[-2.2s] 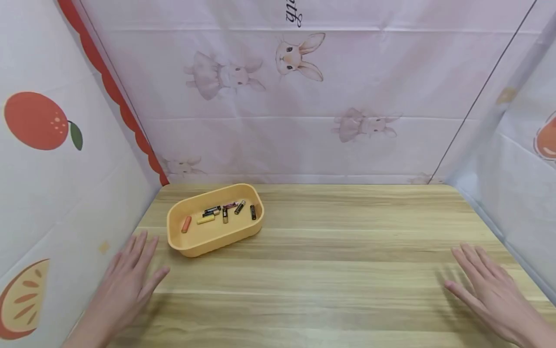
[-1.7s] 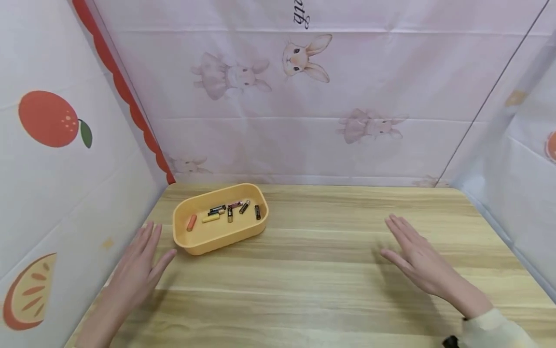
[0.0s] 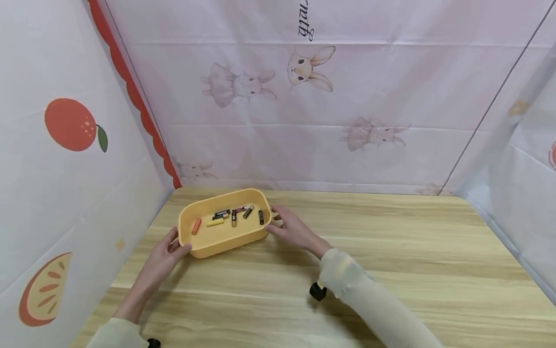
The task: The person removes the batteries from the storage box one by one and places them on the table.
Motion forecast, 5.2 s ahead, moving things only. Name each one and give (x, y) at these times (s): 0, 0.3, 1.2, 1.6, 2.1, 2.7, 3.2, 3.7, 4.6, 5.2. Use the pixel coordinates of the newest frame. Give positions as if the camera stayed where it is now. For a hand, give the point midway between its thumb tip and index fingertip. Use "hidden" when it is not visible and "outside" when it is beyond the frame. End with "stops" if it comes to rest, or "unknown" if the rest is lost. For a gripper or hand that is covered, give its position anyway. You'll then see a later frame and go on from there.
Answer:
yellow plastic storage box: (225, 223) (226, 223) (235, 233) (245, 240) (253, 251) (266, 265) (276, 279) (278, 285) (272, 296) (272, 298)
left hand: (181, 233) (183, 233) (193, 241) (201, 247) (209, 256) (218, 270) (226, 283) (227, 292) (220, 304) (222, 299)
right hand: (263, 215) (261, 217) (275, 232) (285, 242) (296, 257) (311, 277) (322, 295) (325, 303) (325, 318) (314, 283)

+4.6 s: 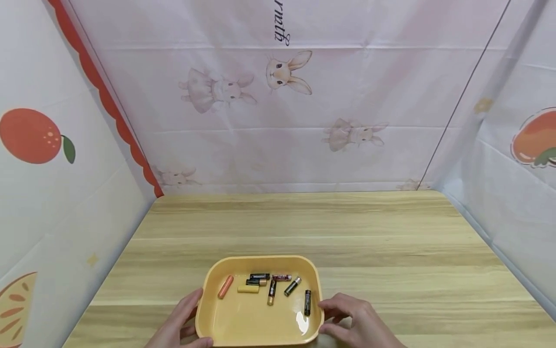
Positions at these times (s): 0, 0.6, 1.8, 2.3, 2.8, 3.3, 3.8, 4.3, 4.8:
black and gold battery: (272, 292) (272, 292) (271, 292) (271, 290) (271, 289) (271, 276) (311, 245) (345, 238) (344, 248)
right hand: (313, 318) (300, 284) (269, 294) (270, 294) (270, 294) (269, 282) (303, 245) (338, 237) (336, 247)

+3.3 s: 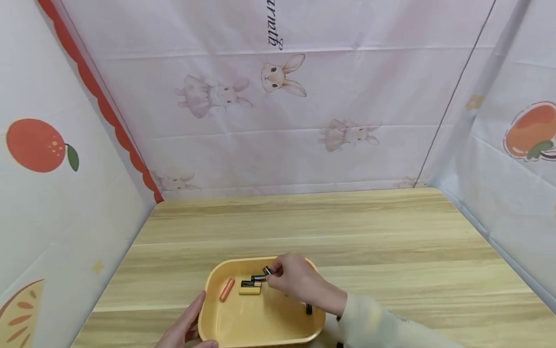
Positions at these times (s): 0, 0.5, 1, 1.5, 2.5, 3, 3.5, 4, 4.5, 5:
black and gold battery: (269, 274) (308, 241) (342, 234) (342, 245) (331, 266) stops
right hand: (269, 281) (301, 243) (336, 235) (335, 246) (327, 270) (327, 268) (329, 263) (318, 243) (274, 246) (246, 280)

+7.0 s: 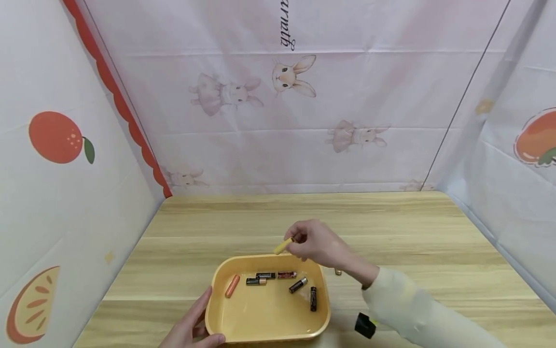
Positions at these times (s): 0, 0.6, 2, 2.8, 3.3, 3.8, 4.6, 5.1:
yellow battery: (283, 246) (338, 225) (351, 266) (349, 266) (352, 265) stops
right hand: (282, 249) (333, 223) (341, 260) (341, 259) (346, 259) (348, 259) (349, 251) (338, 229)

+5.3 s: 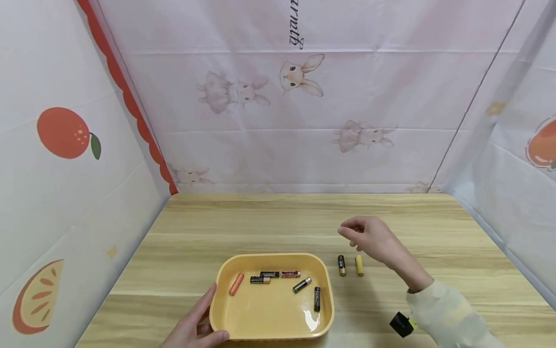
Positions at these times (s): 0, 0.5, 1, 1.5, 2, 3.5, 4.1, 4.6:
black and copper battery: (260, 280) (260, 280) (260, 280) (256, 280) (253, 291) (360, 222) (377, 248) (373, 264)
right hand: (334, 229) (279, 246) (260, 270) (263, 278) (260, 292) (355, 229) (372, 253) (369, 270)

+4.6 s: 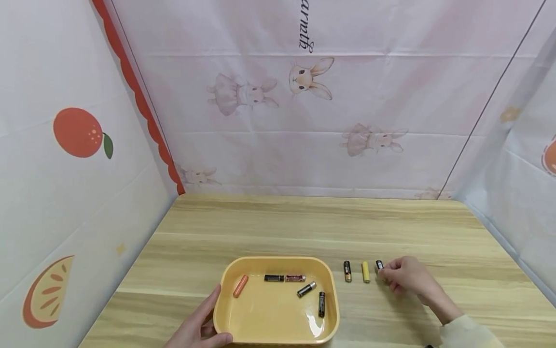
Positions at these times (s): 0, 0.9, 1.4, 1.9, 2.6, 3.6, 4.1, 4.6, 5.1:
black battery with white lettering: (275, 278) (275, 278) (275, 278) (275, 278) (275, 278) (273, 280) (270, 291) (274, 267) (308, 233)
right hand: (377, 276) (378, 276) (380, 274) (380, 273) (330, 244) (279, 281) (280, 292) (273, 276) (304, 241)

